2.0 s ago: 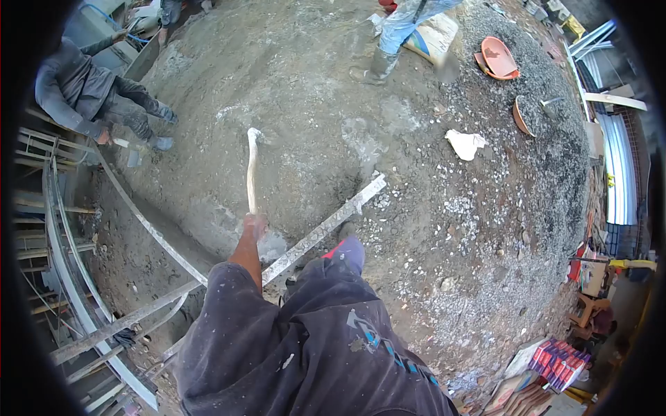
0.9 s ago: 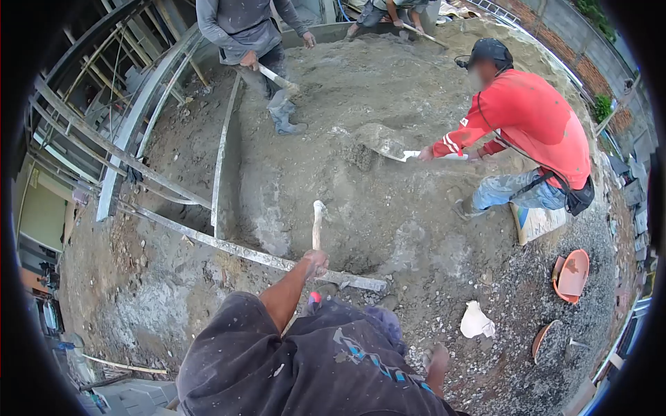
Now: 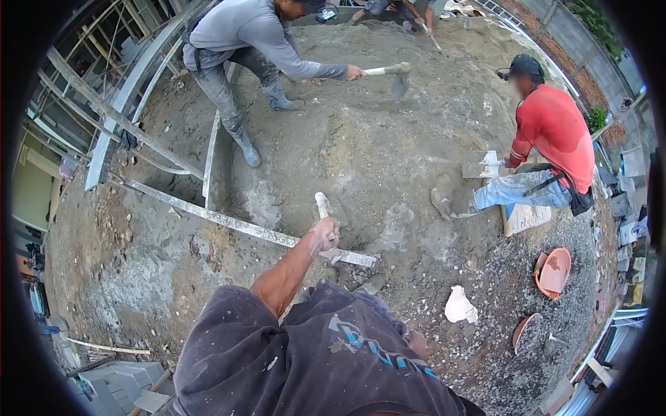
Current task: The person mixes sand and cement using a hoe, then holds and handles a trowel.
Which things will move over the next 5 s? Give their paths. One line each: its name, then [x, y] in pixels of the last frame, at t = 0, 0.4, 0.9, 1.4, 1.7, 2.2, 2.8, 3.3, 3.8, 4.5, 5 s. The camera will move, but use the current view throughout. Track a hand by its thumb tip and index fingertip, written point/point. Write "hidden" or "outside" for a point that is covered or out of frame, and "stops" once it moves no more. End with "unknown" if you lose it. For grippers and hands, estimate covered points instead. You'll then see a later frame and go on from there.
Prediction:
wooden-handled hoe: [325, 211] [327, 228] [347, 234] [353, 232] [354, 233] [355, 235] [355, 235] [354, 235] stops
left hand: [338, 223]/[335, 224] [337, 250]/[335, 252] [349, 271]/[346, 273] [346, 262]/[342, 264] [349, 264]/[346, 266] [345, 262]/[342, 263] [344, 261]/[341, 263] [343, 261]/[342, 263] [346, 258]/[344, 260] stops
right hand: [404, 335]/[406, 336] [393, 332]/[395, 330] [386, 336]/[385, 336] [379, 348]/[381, 347] [376, 350]/[379, 350] [377, 348]/[379, 349] [374, 348]/[374, 348] [377, 343]/[373, 344] stops

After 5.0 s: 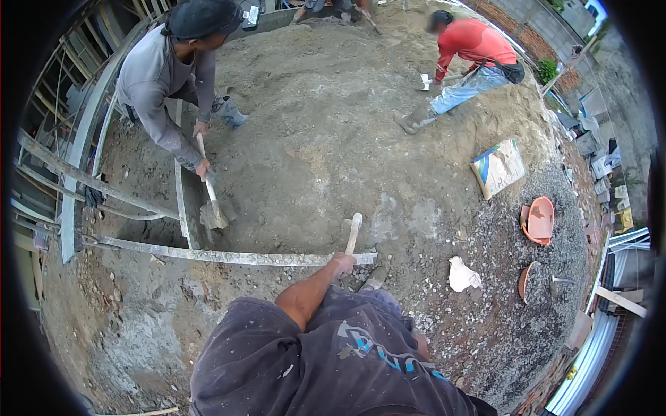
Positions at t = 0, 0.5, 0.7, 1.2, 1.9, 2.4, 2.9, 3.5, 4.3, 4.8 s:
wooden-handled hoe: [353, 235] [353, 235] [351, 235] [350, 235] [372, 225] [390, 221] [397, 219] [394, 220] [383, 223] [384, 222]
left hand: [355, 260]/[352, 263] [353, 262]/[353, 265] [353, 263]/[352, 267] [353, 261]/[351, 266] [375, 249]/[373, 255] [392, 244]/[393, 255] [396, 240]/[396, 252] [396, 235]/[395, 248] [391, 237]/[388, 248] [391, 237]/[390, 246]
right hand: [408, 331]/[405, 331] [403, 336]/[403, 335] [405, 331]/[405, 331] [410, 318]/[409, 318] [436, 292]/[435, 293] [467, 246]/[468, 247] [459, 238]/[458, 241] [457, 248]/[456, 250] [448, 255]/[449, 258] [450, 259]/[450, 262]

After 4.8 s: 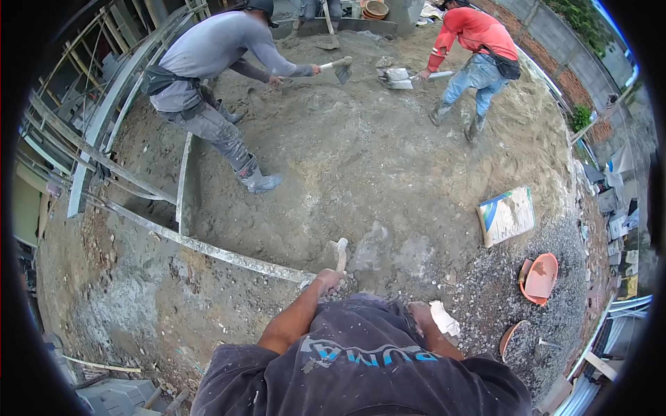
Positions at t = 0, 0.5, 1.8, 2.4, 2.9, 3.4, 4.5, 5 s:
wooden-handled hoe: [341, 257] [340, 257] [342, 258] [338, 258] [337, 260] [334, 261] [331, 262] [329, 263]
left hand: [345, 273]/[342, 281] [344, 274]/[340, 281] [342, 275]/[339, 282] [342, 276]/[337, 283] [337, 278]/[334, 285] [334, 280]/[329, 287] [330, 284]/[327, 289] [329, 284]/[326, 289]
right hand: [408, 309]/[408, 311] [402, 311]/[402, 314] [400, 313]/[400, 312] [398, 313]/[398, 313] [395, 317]/[395, 315] [391, 316]/[390, 317] [384, 327]/[387, 326] [384, 321]/[387, 322]

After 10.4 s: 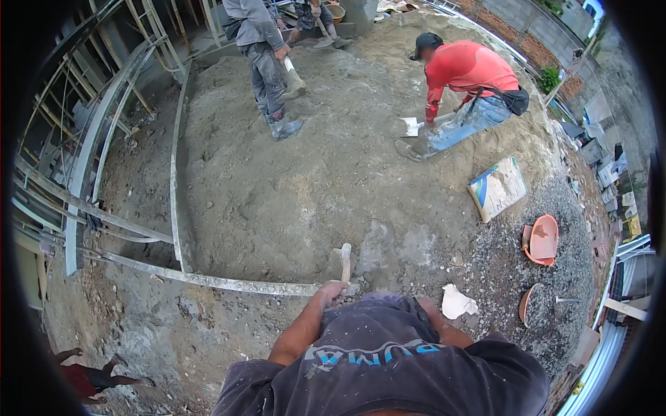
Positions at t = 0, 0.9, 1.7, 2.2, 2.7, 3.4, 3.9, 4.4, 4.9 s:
wooden-handled hoe: [346, 264] [345, 264] [350, 262] [359, 259] [365, 258] [352, 257] [324, 274] [342, 311] [328, 337]
left hand: [349, 284]/[347, 290] [349, 284]/[347, 290] [356, 277]/[354, 283] [331, 287]/[333, 290] [292, 321]/[295, 322] [309, 324]/[311, 326] [341, 269]/[345, 280] [370, 304]/[374, 311] [355, 322]/[358, 326]
right hand: [409, 306]/[411, 306] [410, 302]/[412, 305] [364, 274]/[368, 272] [357, 273]/[364, 265] [369, 275]/[368, 276] [374, 294]/[377, 290] [408, 329]/[404, 314] [409, 334]/[410, 327] [400, 341]/[400, 336]

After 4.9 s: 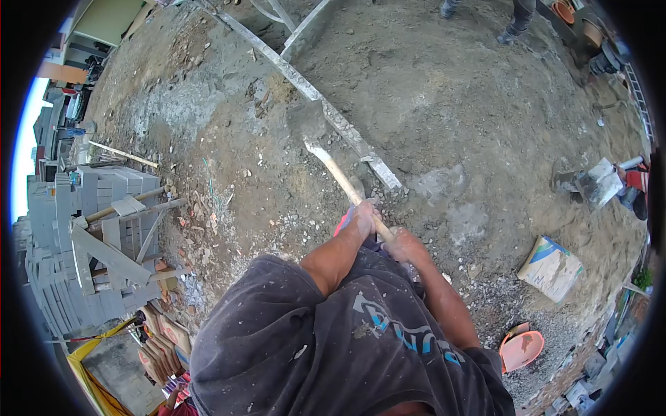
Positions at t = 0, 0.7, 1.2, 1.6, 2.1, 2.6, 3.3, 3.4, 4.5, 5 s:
wooden-handled hoe: [341, 180] [297, 106] [350, 136] [376, 135] [362, 179] [359, 183] [333, 148] [331, 146] [332, 151] [335, 154]
left hand: [372, 198]/[370, 203] [321, 118]/[322, 123] [389, 151]/[390, 154] [406, 163]/[403, 166] [382, 195]/[379, 198] [371, 190]/[379, 198] [356, 165]/[368, 171] [356, 165]/[367, 170] [359, 169]/[368, 175] [359, 171]/[367, 175]
right hand: [387, 246]/[391, 243] [333, 136]/[340, 132] [408, 160]/[414, 150] [397, 199]/[411, 191] [377, 244]/[390, 229] [362, 229]/[370, 220] [334, 178]/[343, 174] [332, 175]/[341, 172] [337, 185]/[344, 182] [337, 188]/[345, 185]

